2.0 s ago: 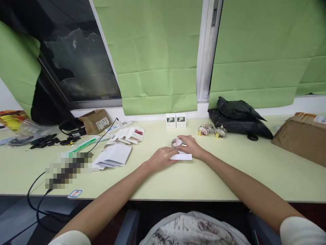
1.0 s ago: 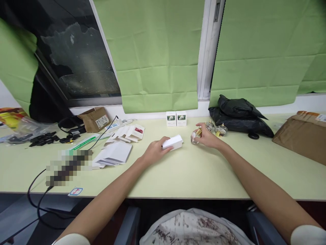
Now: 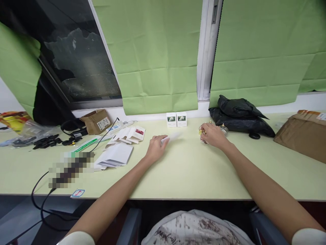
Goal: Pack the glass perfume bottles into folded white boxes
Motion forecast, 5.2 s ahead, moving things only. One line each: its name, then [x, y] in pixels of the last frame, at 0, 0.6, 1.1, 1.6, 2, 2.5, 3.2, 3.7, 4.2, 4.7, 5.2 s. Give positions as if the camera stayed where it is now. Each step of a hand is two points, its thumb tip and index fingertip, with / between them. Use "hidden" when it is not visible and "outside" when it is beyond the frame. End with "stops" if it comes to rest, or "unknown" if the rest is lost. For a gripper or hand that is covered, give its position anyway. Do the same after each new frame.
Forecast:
round glass perfume bottle: [204, 139] [209, 139] [209, 139] [209, 139] [209, 139] [203, 135] [193, 141] [182, 150] stops
white cardboard insert: [171, 138] [174, 140] [178, 144] [175, 146] [127, 152] stops
gold bottle cap: [201, 132] hidden hidden hidden hidden [200, 132] [194, 136] [183, 140] [190, 143] stops
left hand: [169, 140]/[168, 138] [172, 141]/[169, 141] [175, 145]/[170, 145] [171, 146]/[169, 133] [124, 152]/[126, 147] [138, 149]/[143, 142] [184, 153]/[183, 141] [187, 153]/[185, 151] stops
right hand: [204, 134]/[202, 131] [183, 138]/[182, 141] [182, 143]/[181, 135] [181, 144]/[185, 133] [181, 146]/[181, 138] [197, 129]/[196, 126] [193, 135]/[195, 136] [183, 138]/[185, 139] [189, 143]/[191, 144] [180, 142]/[180, 145] [202, 120]/[199, 122]

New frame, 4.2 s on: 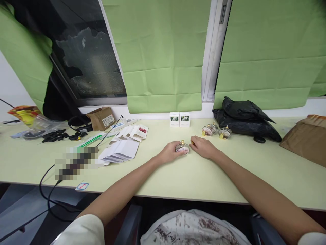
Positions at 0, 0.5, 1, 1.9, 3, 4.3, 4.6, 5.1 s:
round glass perfume bottle: [182, 148] [183, 149] [185, 149] [180, 147] [180, 149] [220, 136] stops
tiny gold spray nozzle: [183, 141] hidden hidden hidden hidden [199, 144] stops
left hand: [188, 152]/[184, 151] [188, 152]/[185, 149] [189, 153]/[185, 151] [185, 150]/[180, 150] [169, 133]/[173, 136] [172, 136]/[173, 137] stops
right hand: [191, 143]/[193, 144] [182, 142]/[183, 145] [206, 121]/[203, 122] [199, 142]/[200, 144] [184, 145]/[184, 146] [222, 129]/[222, 130] [222, 129]/[222, 130] [200, 141]/[202, 141]

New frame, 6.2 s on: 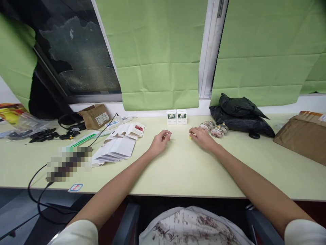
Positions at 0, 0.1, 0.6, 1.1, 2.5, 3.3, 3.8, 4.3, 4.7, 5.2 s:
gold bottle cap: [191, 137] [191, 137] [209, 135] stops
right hand: [191, 134]/[190, 135] [192, 135]/[191, 135] [211, 133]/[209, 134] [210, 130]/[211, 132] [214, 135]/[217, 140] [215, 134]/[217, 140] [204, 134]/[207, 139] [194, 138]/[196, 140] [193, 139]/[193, 140] [194, 139]/[191, 137]

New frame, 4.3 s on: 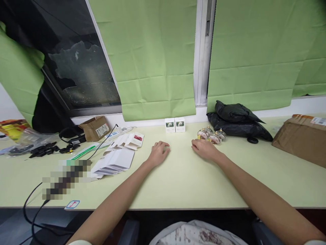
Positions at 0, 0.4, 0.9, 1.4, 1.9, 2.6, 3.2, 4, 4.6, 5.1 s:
white perfume box with green picture: [170, 126] [170, 126] [170, 126] [170, 126] [170, 126] [170, 126] [164, 126] [178, 151] [177, 148] [178, 148]
left hand: [169, 149]/[169, 147] [169, 150]/[169, 146] [169, 150]/[168, 146] [169, 150]/[167, 146] [169, 150]/[168, 147] [170, 128]/[171, 119] [169, 130]/[170, 126] [184, 161]/[180, 142] [185, 159]/[179, 141] [185, 155]/[180, 142]
right hand: [193, 145]/[195, 148] [192, 147]/[192, 147] [193, 146]/[191, 145] [194, 146]/[190, 146] [193, 145]/[190, 146] [192, 147]/[188, 146] [191, 147]/[188, 146] [188, 146]/[185, 145] [183, 144]/[181, 142] [183, 143]/[180, 143]

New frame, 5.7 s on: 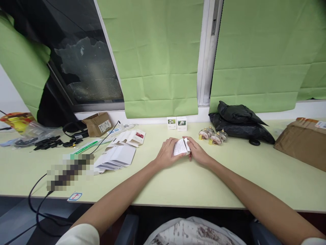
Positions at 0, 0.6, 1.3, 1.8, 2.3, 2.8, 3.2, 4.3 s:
white perfume box with green picture: [180, 148] [175, 144] [173, 144] [175, 145] [176, 148] [177, 150] [177, 148] [177, 145]
left hand: [185, 153]/[181, 142] [180, 149]/[176, 139] [178, 146]/[173, 139] [180, 150]/[177, 139] [181, 154]/[180, 141] [182, 158]/[181, 142] [182, 159]/[180, 139] [181, 153]/[178, 136]
right hand: [187, 141]/[183, 137] [191, 144]/[180, 139] [188, 143]/[184, 144] [184, 147]/[184, 147] [182, 154]/[181, 137] [181, 153]/[182, 138] [186, 144]/[184, 139] [187, 143]/[188, 140]

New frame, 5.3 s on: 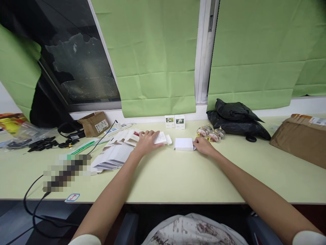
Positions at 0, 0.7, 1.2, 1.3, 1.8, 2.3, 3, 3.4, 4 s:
white perfume box with green picture: [159, 139] [170, 137] [176, 134] [176, 135] [176, 134] [177, 133] [176, 133] [173, 133] [171, 133]
left hand: [164, 144]/[160, 132] [165, 133]/[169, 133] [174, 138]/[177, 137] [175, 139]/[177, 137] [173, 137]/[177, 135] [173, 136]/[177, 135] [171, 135]/[175, 135] [169, 134]/[174, 134] [167, 133]/[172, 134]
right hand: [195, 143]/[196, 146] [186, 139]/[185, 141] [187, 135]/[186, 136] [189, 134]/[186, 136] [188, 135]/[185, 131] [189, 135]/[187, 128] [189, 135]/[188, 128] [189, 136]/[188, 128] [187, 141]/[180, 140]

